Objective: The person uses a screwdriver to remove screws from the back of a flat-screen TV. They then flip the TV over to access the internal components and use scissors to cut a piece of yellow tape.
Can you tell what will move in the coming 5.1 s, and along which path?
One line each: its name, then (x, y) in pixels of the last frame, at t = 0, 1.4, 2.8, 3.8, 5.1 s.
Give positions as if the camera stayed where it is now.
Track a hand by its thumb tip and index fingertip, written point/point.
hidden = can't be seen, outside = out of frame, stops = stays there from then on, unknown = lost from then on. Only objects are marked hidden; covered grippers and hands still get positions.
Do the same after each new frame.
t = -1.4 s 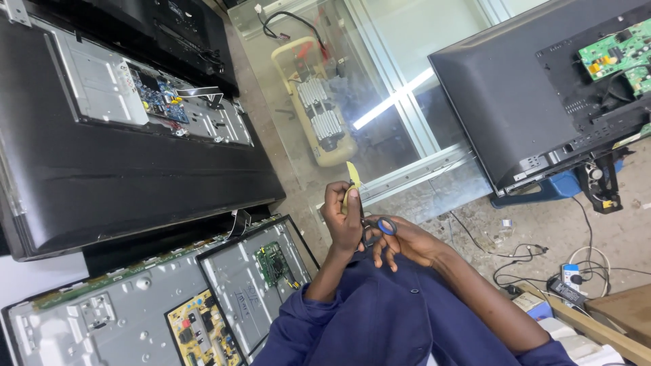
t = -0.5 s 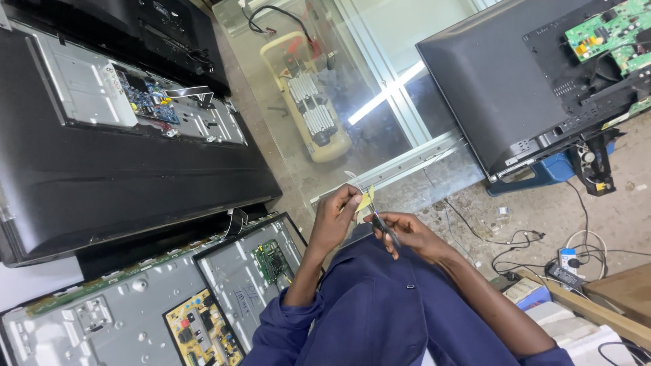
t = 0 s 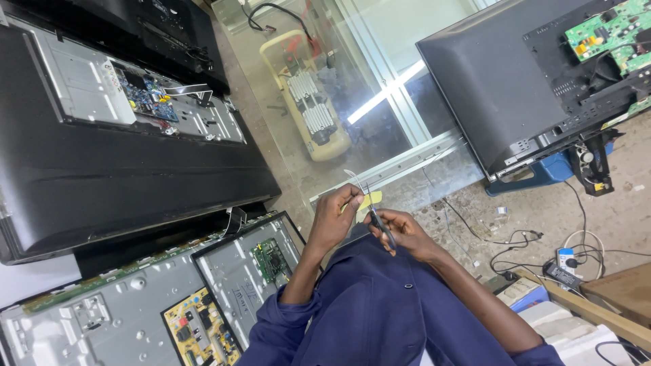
blue-handled scissors: (375, 216) (376, 204) (383, 209) (375, 205) (369, 203)
yellow tape strip: (367, 200) (365, 193) (358, 177) (361, 181) (346, 179)
left hand: (360, 193)/(363, 199) (363, 184)/(367, 190) (354, 183)/(357, 185) (361, 187)/(364, 189) (352, 184)/(354, 184)
right hand: (378, 234)/(362, 217) (379, 221)/(364, 208) (384, 223)/(370, 207) (376, 218)/(364, 205) (372, 216)/(356, 204)

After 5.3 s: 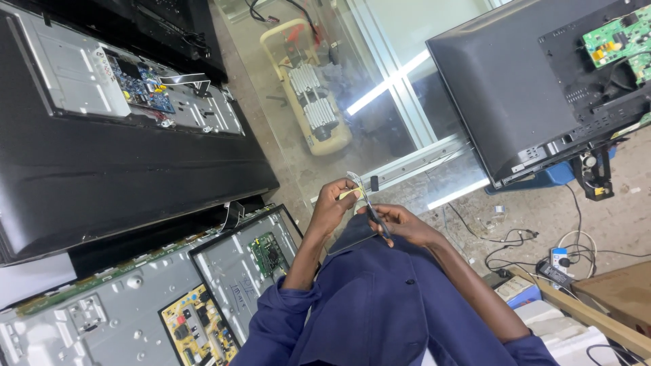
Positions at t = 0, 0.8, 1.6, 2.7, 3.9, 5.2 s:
blue-handled scissors: (372, 211) (370, 208) (385, 157) stops
yellow tape strip: (349, 192) (349, 194) (327, 172) stops
small black tape piece with yellow backing: hidden hidden (367, 196) (382, 204) (397, 206) (396, 215)
left hand: (359, 191)/(361, 192) (360, 195)/(362, 196) (324, 178)/(320, 164) (376, 201)/(381, 206) (390, 209)/(391, 211) (393, 215)/(395, 221)
right hand: (374, 225)/(358, 210) (373, 222)/(360, 203) (390, 174)/(395, 153) (385, 205)/(385, 207) (410, 202)/(405, 206) (396, 214)/(393, 210)

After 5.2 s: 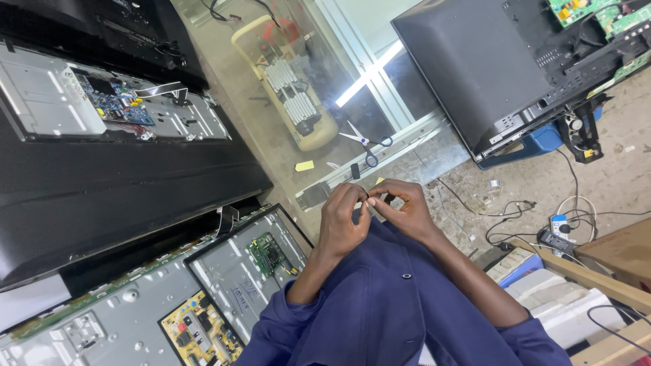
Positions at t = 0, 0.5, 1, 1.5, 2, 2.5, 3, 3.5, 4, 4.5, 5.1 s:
small black tape piece with yellow backing: (367, 199) (374, 202) (365, 206) (429, 217) (578, 248) outside outside outside outside outside hidden
left hand: (364, 200)/(366, 205) (370, 207)/(370, 212) (361, 209)/(360, 211) (420, 214)/(420, 216) (549, 240)/(546, 243) (621, 187)/(619, 189) outside outside/(650, 58) (640, 67)/(637, 58) stops
right hand: (368, 197)/(365, 194) (375, 198)/(372, 202) (384, 175)/(383, 171) (451, 226)/(457, 220) (600, 259)/(615, 256) outside outside outside outside outside outside

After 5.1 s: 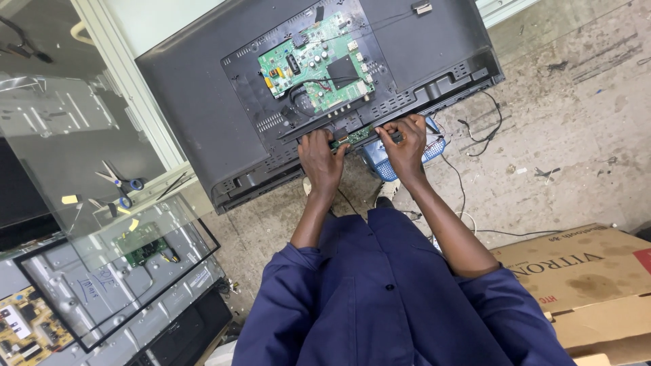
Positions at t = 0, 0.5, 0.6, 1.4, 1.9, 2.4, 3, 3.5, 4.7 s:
small black tape piece with yellow backing: (113, 209) (113, 209) (113, 209) (113, 209) (113, 209) (113, 209) (113, 209) (113, 209) (225, 266)
narrow green circuit board: (353, 137) (353, 138) (353, 139) (354, 138) (354, 140) (353, 139) (340, 150) (328, 160) (328, 160)
left hand: (349, 147)/(331, 140) (348, 146)/(330, 142) (348, 146)/(330, 141) (348, 149)/(330, 144) (349, 150)/(330, 143) (346, 148)/(328, 144) (338, 163)/(322, 149) (115, 233)/(116, 231) (156, 306)/(153, 313)
right hand: (376, 128)/(385, 129) (375, 133)/(390, 130) (373, 133)/(391, 131) (374, 132)/(390, 133) (375, 132)/(390, 135) (375, 137)/(388, 136) (382, 136)/(387, 139) (374, 163)/(377, 167) (164, 306)/(174, 300)

